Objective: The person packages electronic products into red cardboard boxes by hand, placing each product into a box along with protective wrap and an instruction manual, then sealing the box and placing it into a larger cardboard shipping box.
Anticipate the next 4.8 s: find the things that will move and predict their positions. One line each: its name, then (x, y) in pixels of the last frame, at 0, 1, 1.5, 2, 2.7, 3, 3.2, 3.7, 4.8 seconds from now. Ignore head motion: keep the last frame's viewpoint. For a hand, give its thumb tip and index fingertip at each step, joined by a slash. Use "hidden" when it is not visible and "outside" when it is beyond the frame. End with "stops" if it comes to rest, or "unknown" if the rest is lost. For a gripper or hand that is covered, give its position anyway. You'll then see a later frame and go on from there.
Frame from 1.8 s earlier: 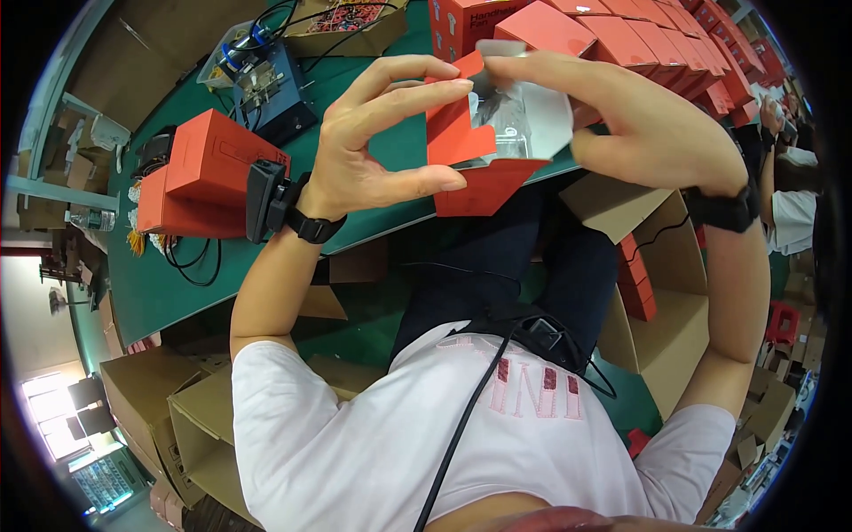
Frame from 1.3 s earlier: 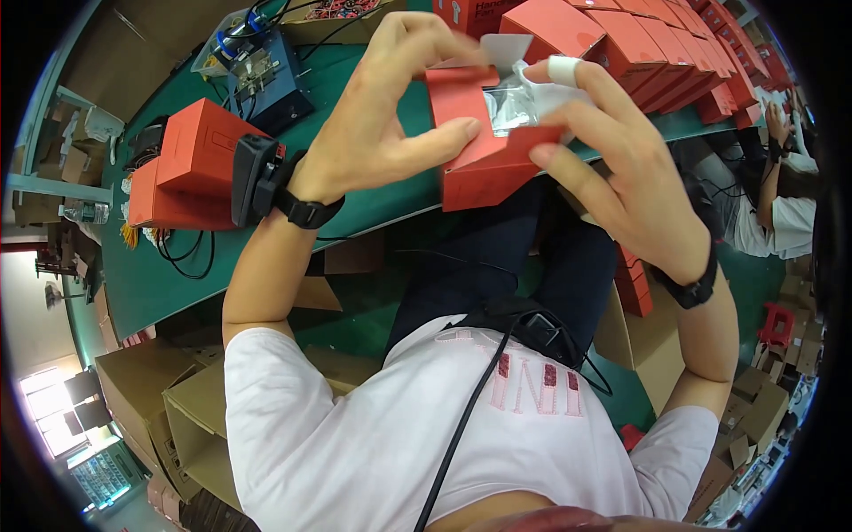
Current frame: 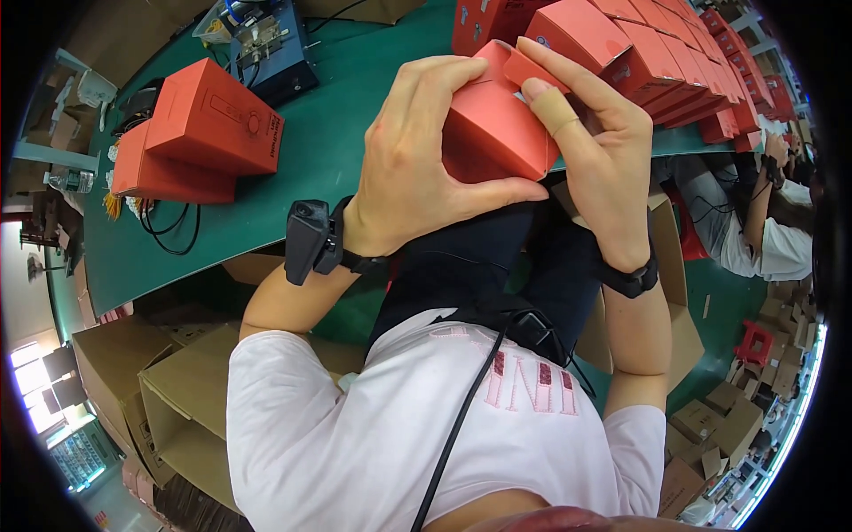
red cardboard fan box: (499, 120) (503, 126) (498, 122) (417, 175) (476, 50) (399, 78) (409, 120) (509, 88) (552, 27)
red cardboard fan box: (576, 37) (576, 37) (576, 37) (576, 37) (576, 37) (546, 64) (544, 68) outside outside
red cardboard fan box: (216, 120) (216, 120) (216, 120) (216, 120) (216, 120) (216, 120) (216, 120) (216, 120) (200, 138)
left hand: (526, 189)/(493, 62) (526, 180)/(495, 67) (526, 197)/(477, 70) (354, 82)/(422, 93) (505, 115)/(418, 41) (412, 133)/(385, 72) (405, 186)/(403, 122) (486, 155)/(482, 72) (400, 201)/(421, 163)
right hand: (522, 98)/(514, 56) (550, 128)/(513, 57) (538, 107)/(508, 65) (472, 299)/(439, 309) (594, 85)/outside (567, 84)/outside (549, 81)/outside (495, 15)/outside (193, 138)/(175, 34)

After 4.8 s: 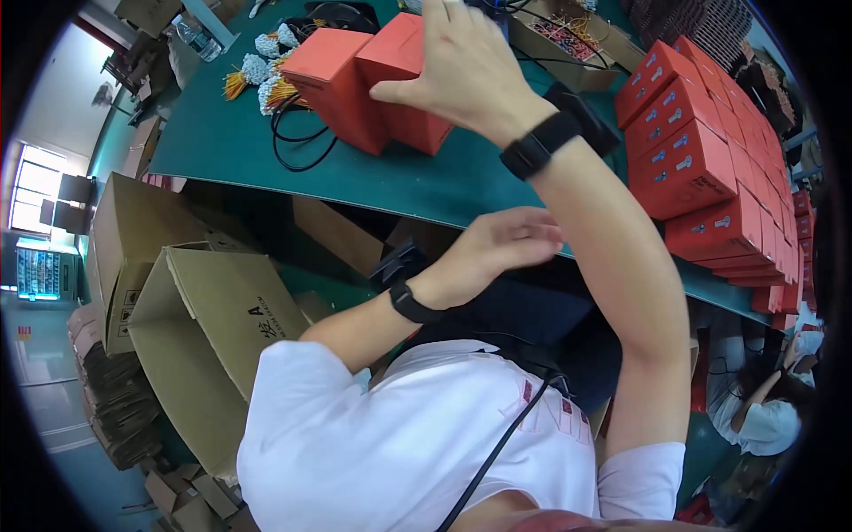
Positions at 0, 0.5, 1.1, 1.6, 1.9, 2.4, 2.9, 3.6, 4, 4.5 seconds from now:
red cardboard fan box: (406, 82) (549, 155) (605, 185) (618, 160) (634, 189) (629, 193) (634, 199) (619, 188) (616, 178) (617, 194)
left hand: (544, 240)/(562, 219) (507, 118)/(531, 111) (577, 166)/(574, 140) (618, 224)/(574, 93) (620, 239)/(616, 110) (618, 240)/(629, 123) (612, 236)/(638, 144) (576, 224)/(618, 146) (579, 240)/(633, 160) (598, 210)/(603, 135)
right hand: (392, 77)/outside (590, 243)/(644, 201) (634, 248)/(685, 180) (630, 214)/(661, 146) (667, 181)/(668, 157) (641, 159)/(664, 168) (670, 158)/(676, 162) (663, 254)/(656, 241) (633, 267)/(641, 261) (654, 207)/(645, 171)

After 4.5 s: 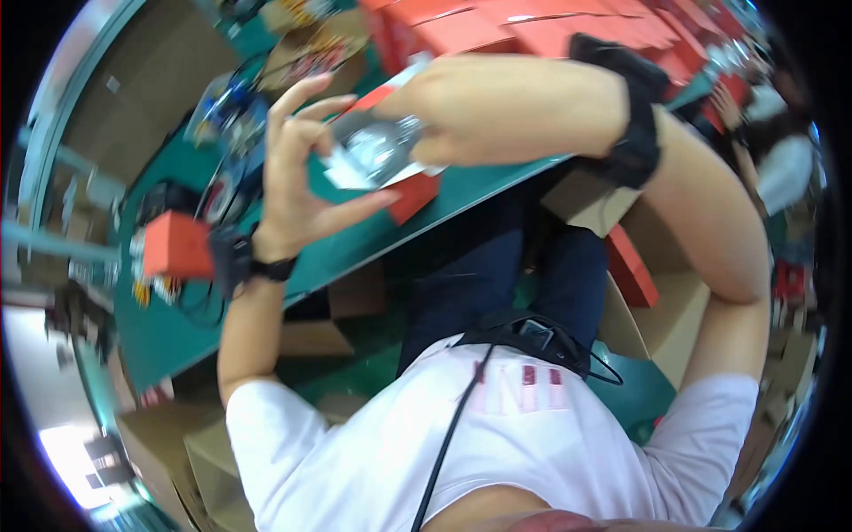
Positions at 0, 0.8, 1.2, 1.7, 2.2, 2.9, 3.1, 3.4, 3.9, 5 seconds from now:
red cardboard fan box: (393, 166) (320, 181) (313, 198) (280, 221) (274, 197) (284, 221) stops
gray handheld fan in white protective wrap: hidden hidden (382, 169) (391, 173) (366, 164) (414, 84) (461, 152) (475, 198) (520, 198) (528, 206)
clear plastic tray: (377, 146) (389, 170) (392, 177) (399, 180) (400, 173) (404, 157) stops
left hand: (392, 192)/(330, 145) (328, 211)/(336, 123) (311, 237)/(323, 151) (365, 212)/(354, 137) (380, 200)/(372, 140) (246, 159)/(315, 105) (353, 151)/(379, 120) (423, 221)/(391, 161) (392, 183)/(447, 186) (410, 191)/(438, 172)
right hand: (429, 143)/(401, 122) (372, 150)/(374, 145) (419, 155)/(420, 155) (444, 147)/(445, 138) (377, 150)/(372, 129) (494, 35)/(495, 39) (576, 124)/(590, 104) (592, 176)/(605, 152) (699, 169)/(689, 163) (662, 172)/(640, 158)

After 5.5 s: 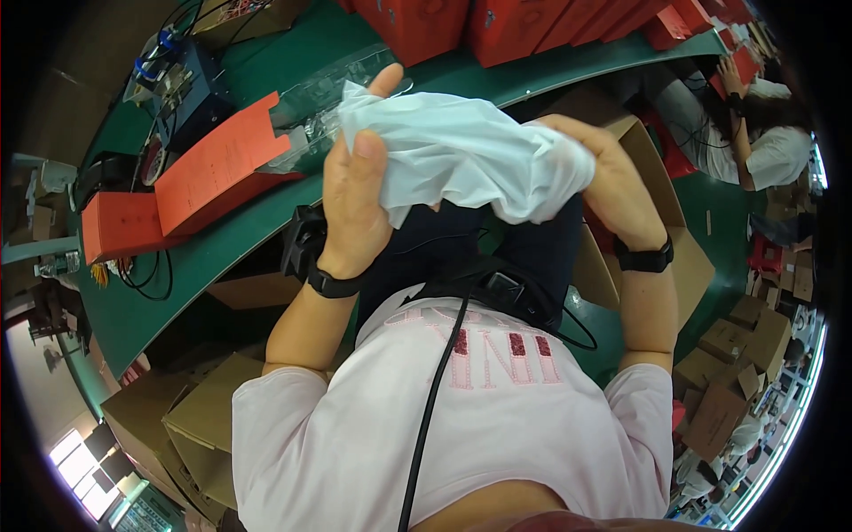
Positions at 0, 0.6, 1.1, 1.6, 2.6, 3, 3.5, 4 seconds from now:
gray handheld fan in white protective wrap: (459, 154) (441, 106) (427, 124) (426, 127) (466, 109) (486, 102) (486, 99) (412, 69)
left hand: (360, 134)/(396, 78) (232, 115)/(353, 38) (324, 58)/(388, 42) (316, 57)/(379, 31) (442, 92)/(457, 80) (483, 100)/(501, 94) (524, 121)/(523, 104) (492, 186)/(469, 115)
right hand: (542, 168)/(518, 131) (521, 197)/(548, 112) (490, 183)/(479, 139) (501, 188)/(527, 97) (535, 160)/(560, 77) (576, 137)/(560, 104) (556, 186)/(552, 159) (466, 147)/(459, 69)

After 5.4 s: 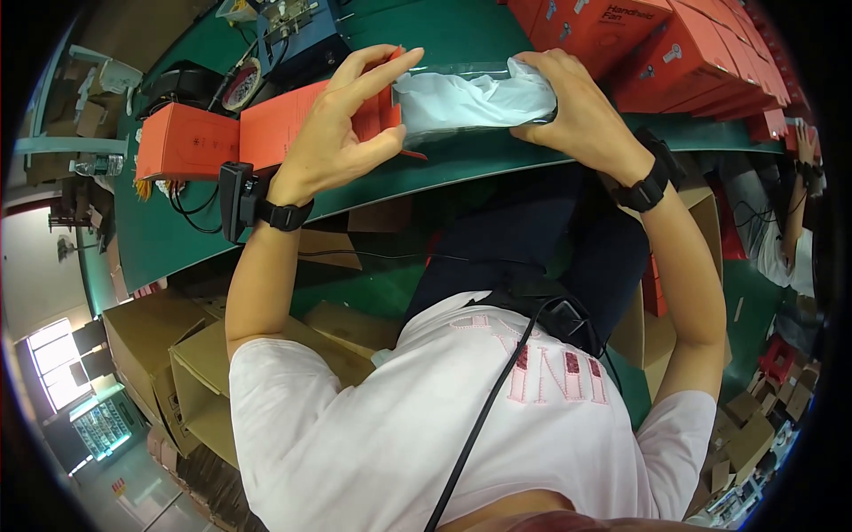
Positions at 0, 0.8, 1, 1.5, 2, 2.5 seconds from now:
red cardboard fan box: (306, 126) (404, 121) (378, 128) (304, 112) (377, 95) (401, 72)
gray handheld fan in white protective wrap: (473, 100) (479, 98) (440, 75) (310, 50) hidden hidden
clear plastic tray: (473, 104) (496, 108) (450, 81) (328, 55) (334, 54) (417, 29)
small clear bag with manual and accessories: (476, 109) (476, 109) (476, 109) (535, 84) (459, 144) (468, 110)
left hand: (392, 126)/(423, 57) (431, 117)/(446, 2) (360, 85)/outside (222, 86)/(218, 0) (258, 61)/outside outside
right hand: (531, 124)/(518, 48) (536, 89)/(512, 20) (542, 81)/(524, 35) (567, 103)/(541, 78) (496, 128)/(481, 124) (504, 103)/(471, 88)

